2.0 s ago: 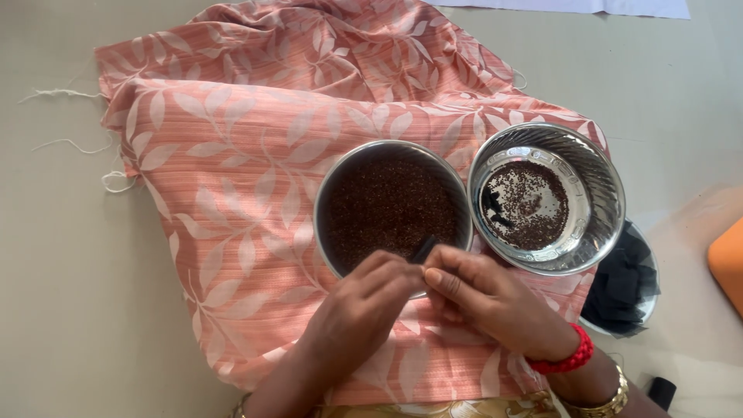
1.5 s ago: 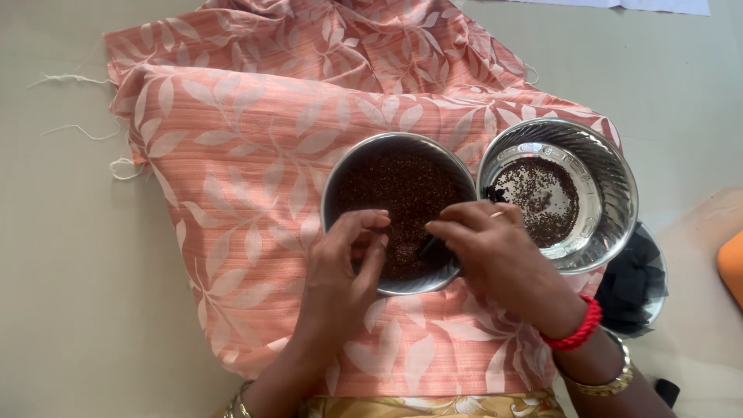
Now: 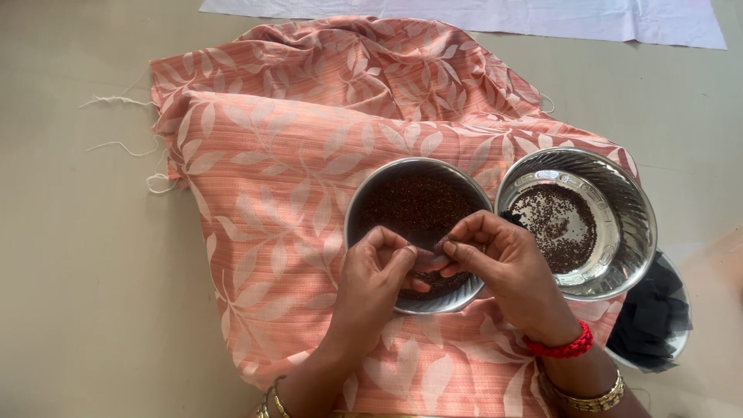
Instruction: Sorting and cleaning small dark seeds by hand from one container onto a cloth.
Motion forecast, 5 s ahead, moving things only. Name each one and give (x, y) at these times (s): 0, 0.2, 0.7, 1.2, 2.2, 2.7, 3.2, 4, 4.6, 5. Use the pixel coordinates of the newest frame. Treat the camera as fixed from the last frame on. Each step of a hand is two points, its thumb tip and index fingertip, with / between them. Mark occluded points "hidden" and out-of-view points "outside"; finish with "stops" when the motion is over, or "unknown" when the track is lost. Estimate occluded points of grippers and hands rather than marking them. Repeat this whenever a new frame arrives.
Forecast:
black mesh fabric square: (427, 258) (426, 253) (411, 242) (416, 250) (422, 257) (419, 258) (423, 260) stops
left hand: (414, 245)/(416, 250) (416, 247)/(414, 240) (398, 236)/(407, 235) (401, 241)/(412, 234) (411, 250)/(427, 244) (412, 250)/(427, 247) (409, 252)/(425, 246) (433, 280)/(432, 249) (420, 263)/(421, 256) (426, 265)/(419, 244)
right hand: (453, 245)/(446, 241) (452, 246)/(444, 237) (439, 245)/(435, 228) (448, 243)/(447, 238) (454, 242)/(445, 232) (441, 257)/(430, 244) (447, 279)/(437, 252) (450, 262)/(446, 254) (440, 268)/(439, 245) (448, 269)/(438, 256)

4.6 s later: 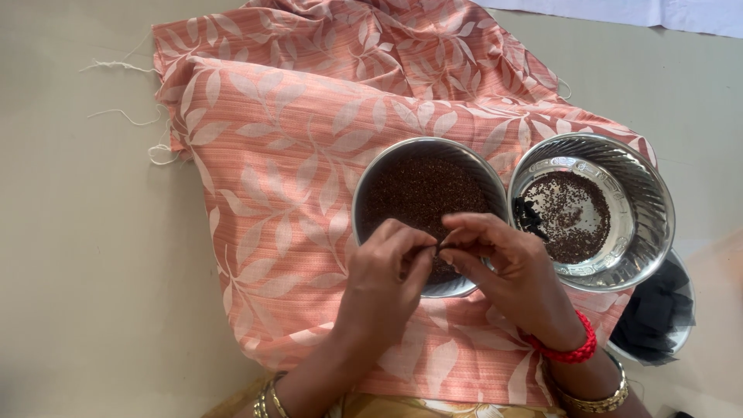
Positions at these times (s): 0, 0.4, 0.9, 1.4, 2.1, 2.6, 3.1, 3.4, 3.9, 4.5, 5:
black mesh fabric square: (439, 247) (440, 250) (459, 248) (455, 250) (450, 252) (437, 261) (454, 263) (432, 259) (454, 259) (448, 264) (438, 261)
left hand: (431, 253)/(432, 246) (437, 256)/(431, 234) (447, 262)/(447, 247) (445, 255)/(448, 244) (442, 257)/(445, 249) (434, 254)/(433, 245) (448, 270)/(443, 262) (428, 251)/(420, 237) (449, 271)/(442, 260) (441, 270)/(432, 251) (434, 253)/(419, 233)
right hand: (451, 259)/(450, 235) (459, 260)/(449, 246) (469, 249)/(459, 240) (464, 253)/(453, 244) (461, 258)/(452, 251) (449, 270)/(440, 254) (460, 257)/(455, 249) (448, 269)/(441, 231) (460, 255)/(458, 237) (452, 279)/(442, 239) (457, 258)/(453, 210)

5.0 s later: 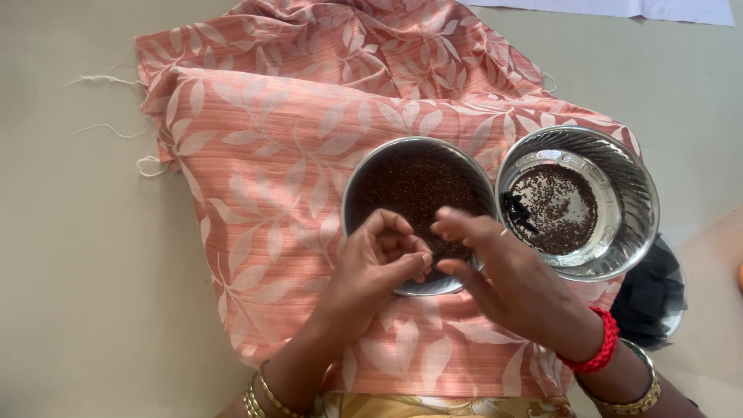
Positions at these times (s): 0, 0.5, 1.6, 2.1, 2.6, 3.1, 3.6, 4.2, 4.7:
black mesh fabric square: (431, 262) (448, 263) hidden hidden hidden hidden hidden hidden hidden
stack of black mesh squares: hidden hidden (640, 283) (720, 229) (394, 202) stops
black mesh fabric square: hidden hidden hidden hidden hidden (406, 210) (411, 231) (419, 244) (419, 245)
left hand: (427, 255)/(411, 235) (438, 280)/(441, 270) (433, 251)/(435, 235) (415, 241)/(414, 221) (371, 231)/(365, 198) (398, 223)/(402, 213) (394, 216)/(403, 208) (413, 235)/(428, 229) (413, 236)/(430, 230)
right hand: (449, 260)/(444, 212) (457, 255)/(450, 232) (646, 281)/(646, 270) (722, 238)/(738, 230) (437, 191)/(438, 168) (452, 259)/(438, 244) (483, 237)/(471, 223) (438, 242)/(428, 228) (441, 246)/(428, 232)

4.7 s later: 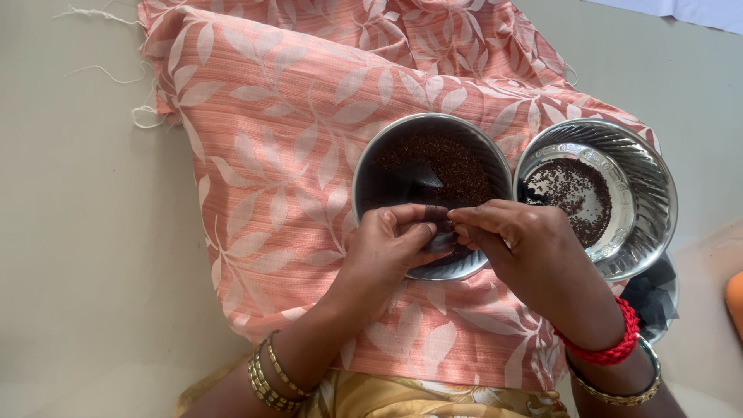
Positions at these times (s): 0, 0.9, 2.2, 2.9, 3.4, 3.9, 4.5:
black mesh fabric square: (438, 230) (445, 232) (447, 234) (444, 235) (446, 240) (457, 239) (456, 239)
left hand: (433, 221)/(449, 215) (433, 226)/(444, 220) (430, 229)/(442, 225) (434, 231)/(447, 230) (435, 238)/(450, 235) (456, 264)/(454, 234) (452, 246)/(453, 232)
right hand: (465, 233)/(452, 216) (474, 235)/(466, 220) (488, 240)/(483, 213) (464, 262)/(455, 235) (469, 253)/(465, 243) (479, 251)/(478, 238) (463, 254)/(458, 223)

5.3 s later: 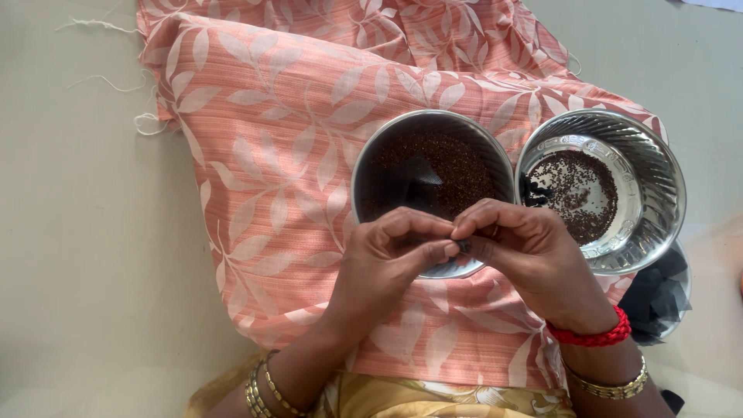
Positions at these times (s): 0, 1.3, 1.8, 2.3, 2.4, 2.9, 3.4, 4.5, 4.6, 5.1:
black mesh fabric square: (462, 245) (454, 247) (454, 247) (451, 257) (459, 250) (452, 248) (468, 245) (448, 251) (440, 256) (473, 248)
left hand: (450, 250)/(452, 234) (445, 252)/(451, 243) (457, 260)/(450, 241) (445, 255)/(440, 241) (456, 264)/(450, 247) (442, 246)/(429, 229) (466, 264)/(460, 256) (437, 252)/(426, 231) (434, 252)/(425, 231) (463, 262)/(461, 251)
right hand: (468, 247)/(460, 237) (469, 255)/(464, 246) (469, 249)/(461, 231) (466, 263)/(452, 237) (469, 252)/(468, 226) (457, 264)/(446, 212) (482, 239)/(461, 220) (446, 282)/(447, 229) (439, 289)/(439, 227) (488, 243)/(481, 213)

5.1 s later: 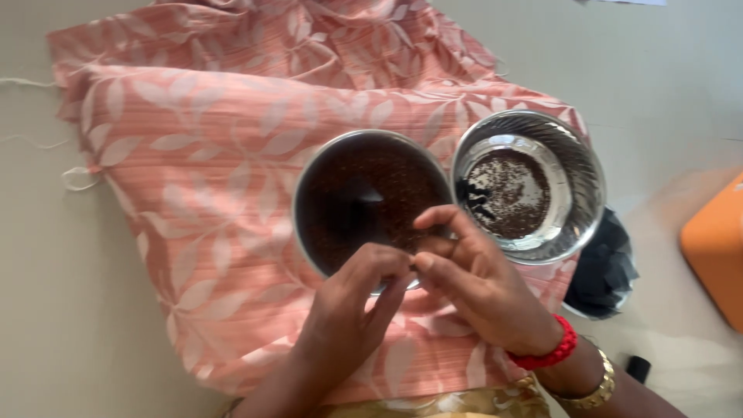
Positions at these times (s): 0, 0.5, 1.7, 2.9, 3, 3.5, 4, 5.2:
black mesh fabric square: hidden hidden (394, 216) (362, 219) (359, 225) (371, 233) (377, 237) (382, 245)
left hand: (405, 281)/(400, 271) (402, 283)/(389, 258) (372, 252)/(355, 225) (349, 210)/(360, 199) (346, 213)/(357, 200) (354, 220)/(370, 213) (372, 226)/(386, 222) (372, 235)/(390, 233)
right hand: (425, 259)/(419, 228) (423, 262)/(411, 241) (430, 208)/(423, 206) (401, 224)/(398, 212) (412, 212)/(404, 191) (408, 208)/(400, 198) (394, 237)/(380, 224) (408, 261)/(392, 238)

